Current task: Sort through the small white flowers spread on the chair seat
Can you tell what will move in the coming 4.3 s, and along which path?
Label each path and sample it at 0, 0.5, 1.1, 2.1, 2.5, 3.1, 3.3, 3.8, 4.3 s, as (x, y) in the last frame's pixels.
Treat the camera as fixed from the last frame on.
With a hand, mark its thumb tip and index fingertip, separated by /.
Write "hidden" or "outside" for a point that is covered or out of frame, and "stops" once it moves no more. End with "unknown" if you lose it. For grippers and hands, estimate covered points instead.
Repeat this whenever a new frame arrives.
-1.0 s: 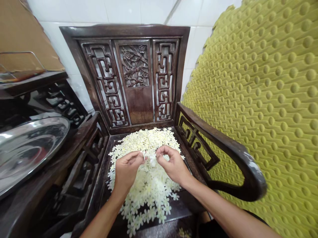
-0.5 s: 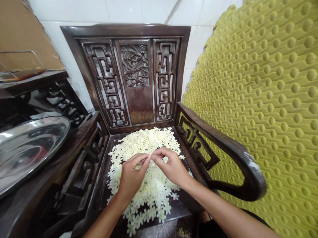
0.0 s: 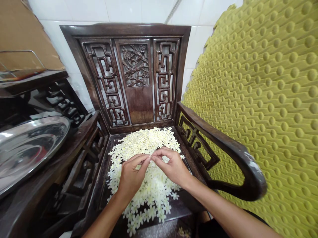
left hand: (150, 160)/(153, 158) (151, 161)/(155, 159) (151, 161)/(153, 159) (145, 158)/(146, 157) (152, 160)/(152, 158) (150, 159)/(152, 162) stops
right hand: (154, 157)/(152, 159) (156, 158)/(153, 160) (157, 158)/(155, 161) (161, 154)/(159, 155) (158, 157)/(156, 158) (155, 157)/(153, 159) stops

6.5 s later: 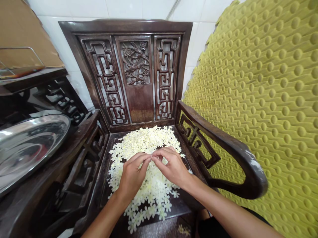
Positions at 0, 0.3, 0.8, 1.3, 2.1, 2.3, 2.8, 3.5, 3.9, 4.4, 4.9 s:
small white flower: hidden hidden hidden hidden hidden hidden (145, 157) (149, 158) (150, 158) (153, 155) (152, 156)
left hand: (149, 159)/(155, 157) (150, 159)/(155, 158) (150, 161)/(154, 159) (150, 161)/(154, 161) (139, 152)/(142, 151) (137, 153)/(141, 152) (140, 160)/(144, 155) (149, 158)/(150, 157) stops
right hand: (154, 158)/(152, 158) (154, 157)/(151, 159) (155, 157)/(153, 160) (156, 158)/(154, 162) (150, 165)/(147, 160) (148, 166)/(147, 165) (149, 156)/(148, 161) (150, 159)/(150, 162) (151, 157)/(151, 160) (153, 151)/(155, 156) (152, 153)/(155, 159)

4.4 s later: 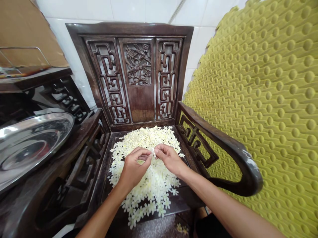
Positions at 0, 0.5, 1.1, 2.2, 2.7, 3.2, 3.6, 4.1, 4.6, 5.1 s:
small cream-white flower stack: hidden hidden hidden hidden hidden hidden hidden hidden (148, 154) (155, 157)
left hand: (151, 156)/(153, 155) (151, 155)/(152, 155) (150, 155)/(153, 156) (148, 156)/(149, 158) (146, 167)/(146, 168) (146, 170)/(146, 169) (145, 170)/(145, 169) (145, 170)/(145, 169) (148, 157)/(148, 152) (158, 159)/(157, 160)
right hand: (154, 149)/(155, 154) (153, 151)/(155, 156) (153, 151)/(155, 156) (158, 152)/(156, 156) (167, 152)/(165, 154) (156, 152)/(153, 147) (164, 153)/(160, 151) (159, 153)/(157, 154) (151, 153)/(151, 154) (158, 153)/(155, 154)

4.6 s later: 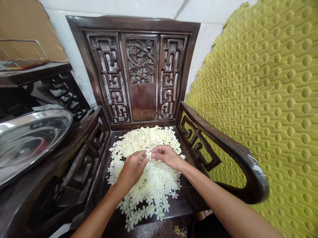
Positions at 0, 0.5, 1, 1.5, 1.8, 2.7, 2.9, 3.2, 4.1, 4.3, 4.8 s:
small cream-white flower stack: (149, 155) (155, 159) (155, 160) (157, 160) (157, 160) (157, 161) (157, 162) (155, 161) (154, 157) (154, 158) (156, 164)
left hand: (148, 159)/(149, 153) (158, 161)/(157, 162) (157, 162)/(159, 165) (159, 167)/(160, 166) (158, 162)/(157, 163) (156, 159)/(156, 164) (156, 160)/(157, 165) (156, 159)/(157, 165) (151, 158)/(153, 158) (151, 160)/(155, 161) (153, 164)/(159, 165)
right hand: (151, 154)/(151, 155) (158, 155)/(156, 155) (156, 162)/(153, 160) (158, 161)/(160, 164) (158, 161)/(162, 166) (156, 164)/(157, 164) (156, 164)/(159, 166) (156, 164)/(160, 169) (156, 154)/(160, 165) (157, 153)/(156, 165) (156, 159)/(156, 161)

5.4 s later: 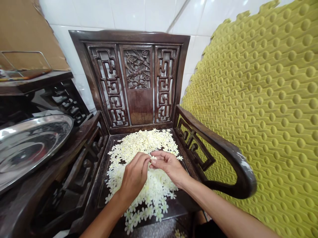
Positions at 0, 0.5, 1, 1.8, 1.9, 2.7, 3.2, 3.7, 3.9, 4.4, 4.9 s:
left hand: (147, 160)/(152, 162) (147, 161)/(153, 162) (151, 161)/(154, 164) (156, 162)/(157, 159) (157, 162)/(158, 159) (156, 162)/(159, 161) (155, 160)/(158, 162) (157, 161)/(158, 160) (156, 160)/(158, 160) (153, 164)/(155, 148) (156, 162)/(152, 166)
right hand: (152, 161)/(152, 155) (152, 161)/(153, 161) (154, 159)/(155, 161) (153, 163)/(154, 160) (153, 163)/(155, 161) (157, 160)/(157, 159) (157, 157)/(158, 160) (156, 158)/(157, 162) (156, 158)/(156, 162) (156, 155)/(157, 161) (153, 162)/(154, 162)

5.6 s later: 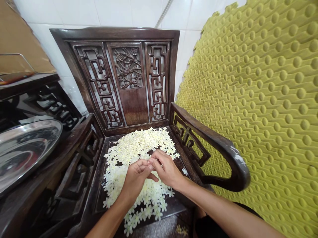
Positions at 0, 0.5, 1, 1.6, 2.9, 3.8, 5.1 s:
left hand: (155, 164)/(155, 168) (153, 163)/(152, 162) (147, 162)/(147, 159) (148, 161)/(148, 156) (147, 159)/(147, 159) (147, 158)/(149, 160) (149, 161)/(147, 161)
right hand: (152, 158)/(154, 165) (153, 155)/(155, 163) (148, 160)/(150, 154) (152, 156)/(151, 160) (150, 158)/(150, 164) (149, 159)/(151, 163) (149, 158)/(149, 158)

